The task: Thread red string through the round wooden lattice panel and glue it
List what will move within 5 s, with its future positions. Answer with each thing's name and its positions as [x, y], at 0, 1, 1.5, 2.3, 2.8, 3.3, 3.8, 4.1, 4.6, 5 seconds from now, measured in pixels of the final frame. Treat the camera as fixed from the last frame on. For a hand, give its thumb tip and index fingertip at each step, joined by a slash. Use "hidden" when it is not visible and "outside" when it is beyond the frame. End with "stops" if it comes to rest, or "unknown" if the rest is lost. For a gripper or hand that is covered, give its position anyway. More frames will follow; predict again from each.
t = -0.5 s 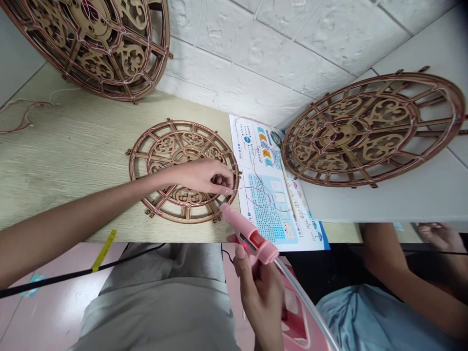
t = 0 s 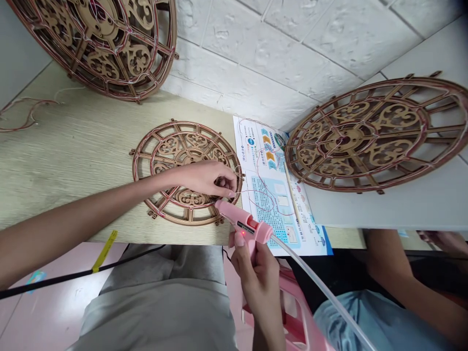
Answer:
pink hot glue gun: [246, 227] [247, 224] [267, 250] [303, 208] stops
thin red string: [250, 191] [251, 191] [251, 190] [257, 190] [257, 189] [253, 192] [239, 191] [230, 196] [209, 200] [214, 194]
left hand: [232, 196]/[230, 196] [234, 195]/[230, 196] [236, 194]/[230, 195] [235, 198]/[228, 196] [236, 197]/[231, 195] [237, 198]/[233, 194] [233, 195]/[232, 195] [223, 200]/[221, 199] [209, 209]/[214, 214] [217, 198]/[219, 200]
right hand: [235, 237]/[235, 251] [236, 237]/[245, 257] [251, 268]/[247, 260] [302, 223]/[308, 207] [294, 230]/[292, 219] [223, 196]/[223, 201] [225, 199]/[221, 198] [225, 209]/[224, 195] [224, 212]/[221, 195] [221, 212]/[217, 196]

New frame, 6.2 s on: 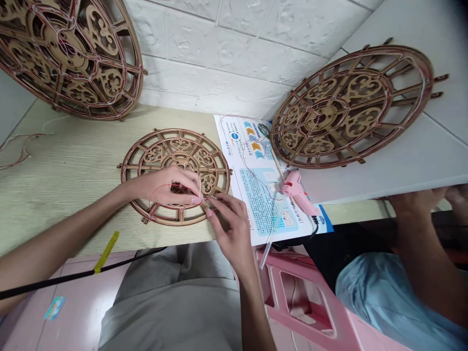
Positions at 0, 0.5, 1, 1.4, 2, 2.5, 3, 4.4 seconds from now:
thin red string: [200, 197] [205, 191] [210, 195] [211, 194] [214, 196] [209, 189] [207, 194] [197, 217]
left hand: [199, 201]/[202, 205] [202, 192]/[207, 194] [207, 195]/[209, 194] [207, 193]/[208, 194] [209, 198]/[213, 195] [205, 189]/[203, 190] [204, 194]/[208, 199] [192, 216]/[196, 217]

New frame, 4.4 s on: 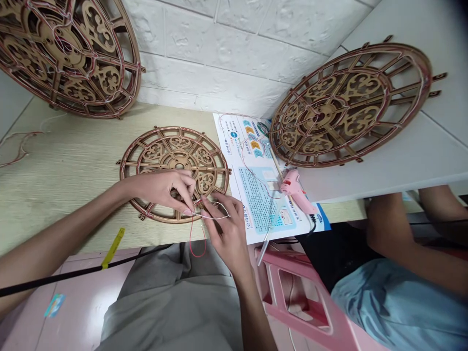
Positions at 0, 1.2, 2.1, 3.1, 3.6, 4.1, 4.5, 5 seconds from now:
thin red string: [196, 215] [200, 198] [196, 188] [191, 181] [190, 180] [188, 174] [185, 170] [182, 165]
left hand: [190, 214]/[195, 215] [195, 198]/[196, 200] [203, 191]/[196, 191] [195, 183]/[187, 180] [192, 182]/[185, 177] [192, 180]/[181, 178] [192, 177]/[179, 175] [187, 172]/[178, 171]
right hand: [205, 213]/[200, 197] [199, 219]/[199, 200] [197, 219]/[201, 198] [199, 219]/[201, 202] stops

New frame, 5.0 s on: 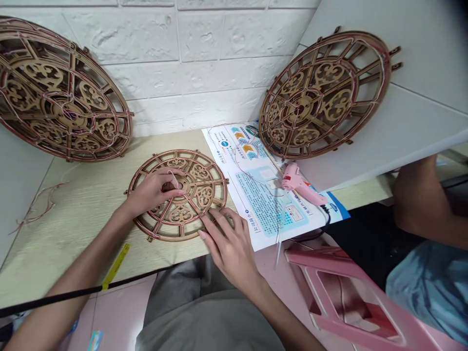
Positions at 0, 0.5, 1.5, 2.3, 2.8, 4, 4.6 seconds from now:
thin red string: [180, 186] [181, 187] [188, 191] [192, 194] [193, 195] [200, 206] [201, 207]
left hand: [186, 192]/[178, 192] [183, 190]/[178, 190] [189, 200]/[190, 187] [193, 201]/[194, 185] [198, 205]/[195, 186] [194, 208]/[202, 205] [194, 208]/[201, 208]

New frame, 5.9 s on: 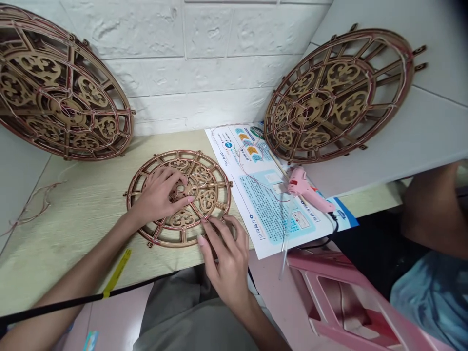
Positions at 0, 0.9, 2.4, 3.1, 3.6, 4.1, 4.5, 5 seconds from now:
round wooden lattice panel: [179, 197] [179, 197] [175, 200] [192, 193] [199, 191] [204, 192] [207, 196] [204, 196]
thin red string: [193, 202] [186, 190] [186, 191] [193, 193] [207, 198] [217, 198] [206, 198] [209, 197]
left hand: [193, 196]/[185, 186] [181, 181]/[175, 172] unknown
right hand: [204, 236]/[203, 223] [215, 230]/[209, 217] [260, 193]/[255, 196] [272, 184]/[264, 185] [212, 204]/[230, 194] [221, 206]/[224, 204] [215, 201]/[211, 199] [211, 196]/[237, 120]

